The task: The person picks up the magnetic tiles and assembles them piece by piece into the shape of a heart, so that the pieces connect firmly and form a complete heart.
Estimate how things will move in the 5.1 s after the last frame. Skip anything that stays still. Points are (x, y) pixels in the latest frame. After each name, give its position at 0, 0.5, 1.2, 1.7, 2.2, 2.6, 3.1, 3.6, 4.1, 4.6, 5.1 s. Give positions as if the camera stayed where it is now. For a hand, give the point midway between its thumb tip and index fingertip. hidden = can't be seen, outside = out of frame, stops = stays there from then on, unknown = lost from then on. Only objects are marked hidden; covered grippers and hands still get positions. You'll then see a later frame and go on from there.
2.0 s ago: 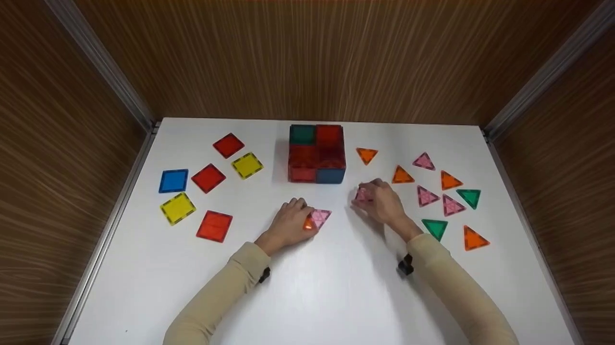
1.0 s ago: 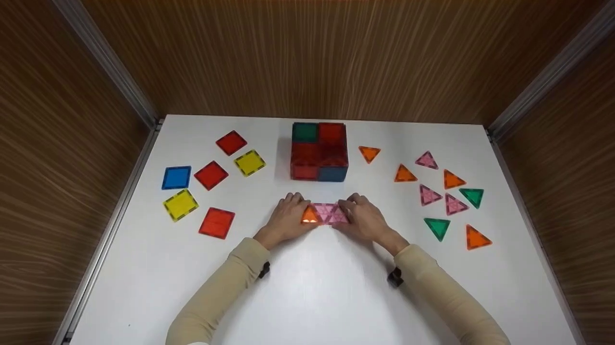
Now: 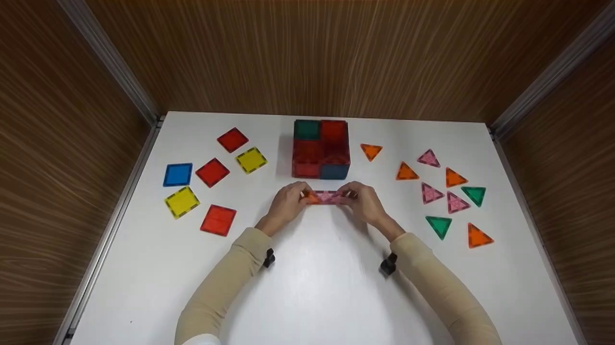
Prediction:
green triangle tile: (439, 225) (439, 225) (438, 224) (438, 224) (384, 222) (324, 226) (314, 230) stops
pink triangle tile: (430, 194) (430, 194) (430, 194) (430, 194) (430, 194) (430, 194) (430, 194) (430, 194) (429, 194) (399, 202) (343, 223)
left hand: (317, 195) (313, 188) (313, 190) (310, 190) (309, 190) (308, 190) (306, 190) (309, 217) (326, 227) stops
right hand: (343, 195) (340, 187) (410, 205) (439, 221) (383, 220) (324, 226) (317, 229) (398, 201) (433, 194) (400, 204) (346, 224)

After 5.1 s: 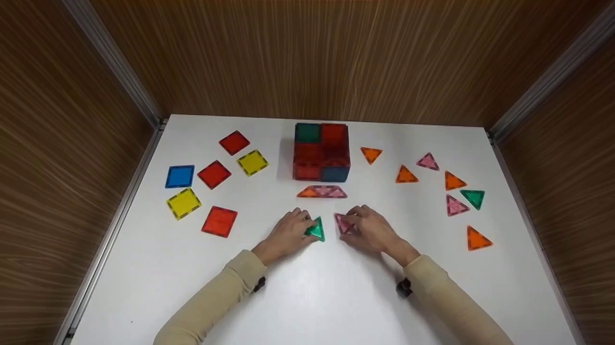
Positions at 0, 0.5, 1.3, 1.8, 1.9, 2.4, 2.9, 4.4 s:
pink triangle tile: (343, 224) (330, 228) (332, 226) (333, 226) (334, 225) (333, 226) (333, 226) (327, 218)
orange triangle tile: (406, 175) (406, 175) (406, 176) (405, 175) (405, 179) (375, 220) (350, 234) (339, 222)
left hand: (323, 230) (324, 229) (323, 231) (324, 230) (324, 230) (324, 231) (324, 231) (322, 215)
right hand: (346, 226) (333, 229) (405, 175) (404, 174) (404, 177) (373, 216) (349, 232) (344, 217)

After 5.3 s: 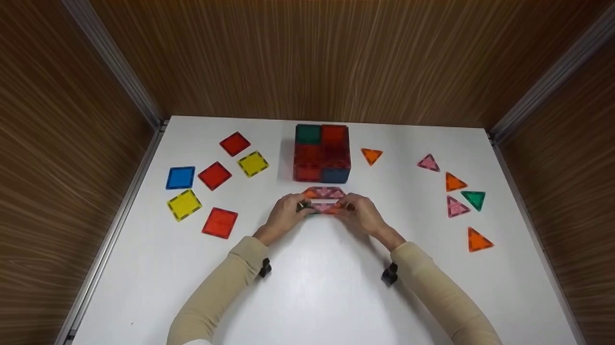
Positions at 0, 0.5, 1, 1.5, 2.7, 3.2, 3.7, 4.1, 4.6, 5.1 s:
orange triangle tile: (478, 241) (478, 241) (478, 241) (478, 240) (340, 242) (313, 247) stops
pink triangle tile: (455, 206) (455, 206) (455, 206) (455, 206) (455, 206) (455, 206) (455, 206) (455, 206) (455, 208) (444, 213)
left hand: (316, 207) (309, 209) (309, 209) (309, 210) (307, 210) (307, 209) (304, 211) (309, 230) (323, 244) (323, 245)
right hand: (342, 208) (356, 209) (436, 220) (475, 238) (344, 244) (316, 250) (348, 237) (420, 214) (454, 206) (444, 213)

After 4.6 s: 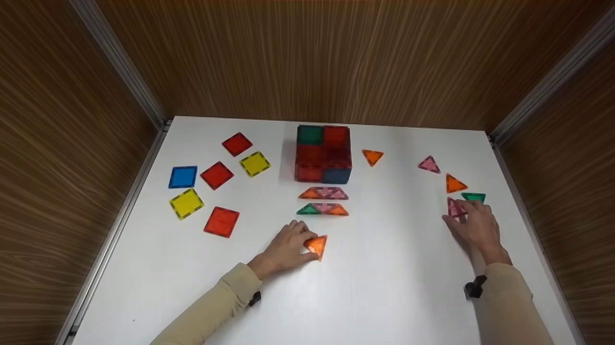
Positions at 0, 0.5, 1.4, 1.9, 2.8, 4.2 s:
pink triangle tile: (455, 209) (444, 214) (354, 236) (335, 242) (336, 243) (331, 241)
green triangle tile: (476, 198) (476, 198) (476, 198) (476, 198) (476, 198) (459, 214)
right hand: (454, 207) (444, 214) (356, 239) (337, 242) (428, 203) (462, 212)

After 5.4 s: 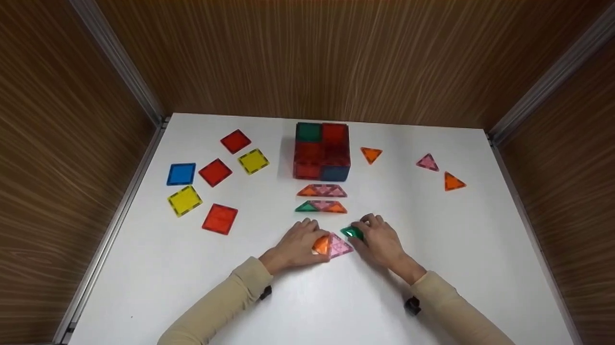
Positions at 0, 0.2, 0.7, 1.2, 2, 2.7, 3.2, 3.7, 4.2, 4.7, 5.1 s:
orange triangle tile: (322, 246) (322, 245) (319, 244) (320, 242) (308, 228) stops
pink triangle tile: (338, 247) (338, 247) (334, 247) (334, 246) (324, 226) stops
green triangle tile: (353, 233) (348, 237) (348, 242) (346, 240) (339, 228) stops
orange triangle tile: (371, 153) (371, 153) (371, 153) (371, 153) (371, 153) (371, 153) (371, 153) (380, 179) (385, 199) (374, 221) (329, 258)
left hand: (335, 243) (336, 243) (331, 242) (329, 243) (317, 226) (313, 225) (312, 224) (311, 225) (311, 224) (308, 225) (298, 230)
right hand: (356, 230) (351, 233) (352, 243) (350, 244) (348, 226) (372, 187) (372, 166) (384, 191) (391, 201) (378, 223) (335, 260)

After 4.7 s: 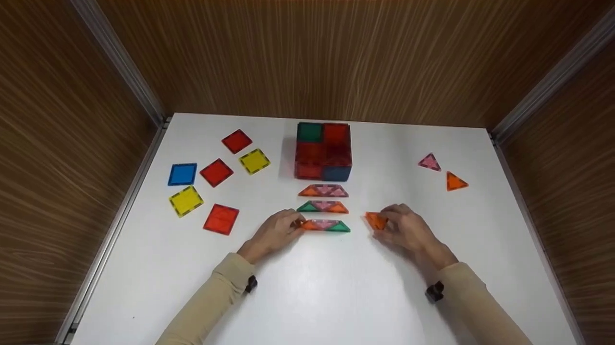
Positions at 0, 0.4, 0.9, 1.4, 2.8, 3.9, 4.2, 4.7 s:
orange triangle tile: (376, 221) (330, 258) (314, 257) (314, 257) (313, 257) (320, 257) stops
orange triangle tile: (455, 181) (455, 181) (455, 181) (455, 181) (415, 223) (334, 258) stops
left hand: (310, 225) (300, 230) (298, 241) (317, 254) (319, 256) (326, 256) stops
right hand: (380, 223) (336, 261) (328, 260) (423, 197) (417, 223) (336, 259) (345, 252) (403, 199)

